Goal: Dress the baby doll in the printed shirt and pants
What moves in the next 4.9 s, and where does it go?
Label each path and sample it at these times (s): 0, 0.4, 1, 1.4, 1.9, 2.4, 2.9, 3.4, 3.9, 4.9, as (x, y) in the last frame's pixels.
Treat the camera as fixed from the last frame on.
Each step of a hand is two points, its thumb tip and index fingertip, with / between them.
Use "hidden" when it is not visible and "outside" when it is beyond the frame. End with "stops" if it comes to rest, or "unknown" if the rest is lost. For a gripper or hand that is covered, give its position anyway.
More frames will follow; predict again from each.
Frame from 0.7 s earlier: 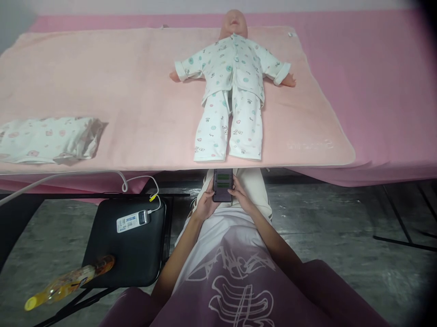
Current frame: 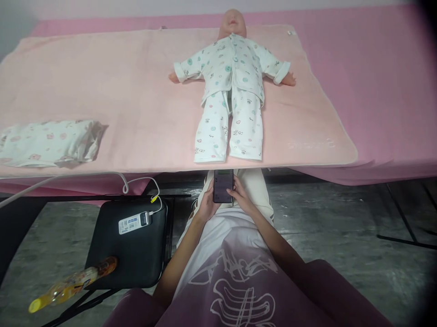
left hand: (215, 186)/(218, 173) (214, 184)/(219, 175) (214, 184)/(219, 174) (214, 184)/(219, 175) (214, 184)/(217, 173) (213, 184)/(217, 174) (214, 184)/(217, 174) (217, 191)/(217, 178) (228, 211)/(217, 181) (226, 207)/(216, 179)
right hand: (227, 188)/(228, 170) (226, 196)/(228, 172) (228, 191)/(227, 172) (228, 193)/(227, 172) (226, 200)/(227, 173) (229, 188)/(226, 173) (229, 174)/(226, 168) (218, 169)/(223, 164) (231, 175)/(229, 176) (218, 194)/(224, 178)

